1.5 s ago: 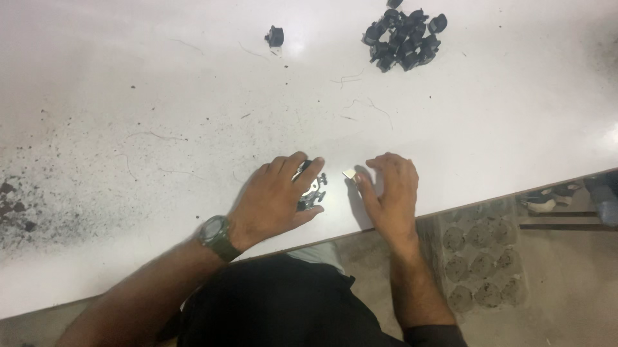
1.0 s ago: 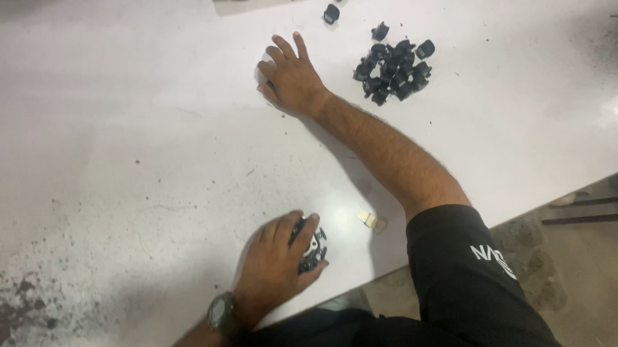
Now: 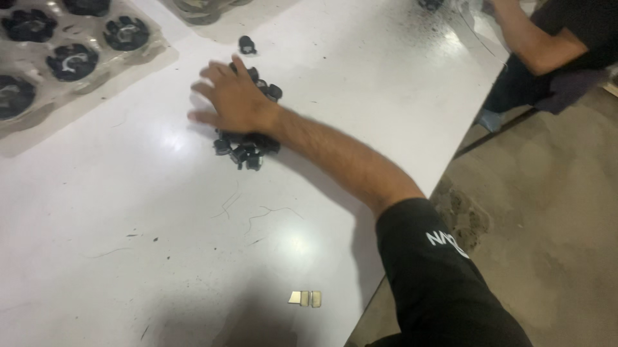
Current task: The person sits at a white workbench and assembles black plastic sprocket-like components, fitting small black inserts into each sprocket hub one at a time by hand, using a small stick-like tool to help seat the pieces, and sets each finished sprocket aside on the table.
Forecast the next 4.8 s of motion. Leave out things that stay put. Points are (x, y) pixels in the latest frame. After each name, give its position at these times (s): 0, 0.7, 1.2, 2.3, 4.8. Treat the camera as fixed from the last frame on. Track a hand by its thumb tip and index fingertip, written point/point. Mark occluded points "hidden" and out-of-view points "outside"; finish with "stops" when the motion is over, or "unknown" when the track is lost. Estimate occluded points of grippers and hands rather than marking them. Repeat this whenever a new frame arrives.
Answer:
black sprocket hub with metal centre: hidden outside (263, 331) (301, 246) (301, 246)
small flat stick-like tool: (305, 299) (305, 299) (305, 299) (355, 272) (346, 252)
left hand: (259, 340)/(252, 322) outside/(251, 322) outside/(253, 314) (280, 221)/(243, 179) outside
right hand: (187, 119)/(191, 89) (208, 72)/(207, 43) (222, 155)/(217, 137) (339, 246)/(357, 238) (338, 229)/(345, 223)

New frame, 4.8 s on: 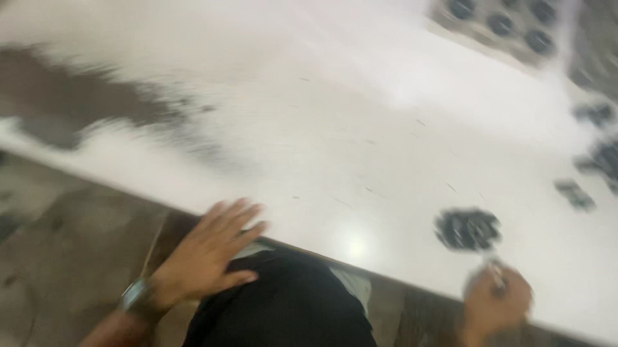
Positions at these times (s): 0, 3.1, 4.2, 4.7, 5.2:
small flat stick-like tool: (496, 276) hidden (494, 293) (434, 266) (435, 267)
right hand: (495, 266)/(502, 271) (481, 265)/(513, 268) (472, 283)/(490, 290) (415, 260)/(427, 264) (417, 260)/(429, 263)

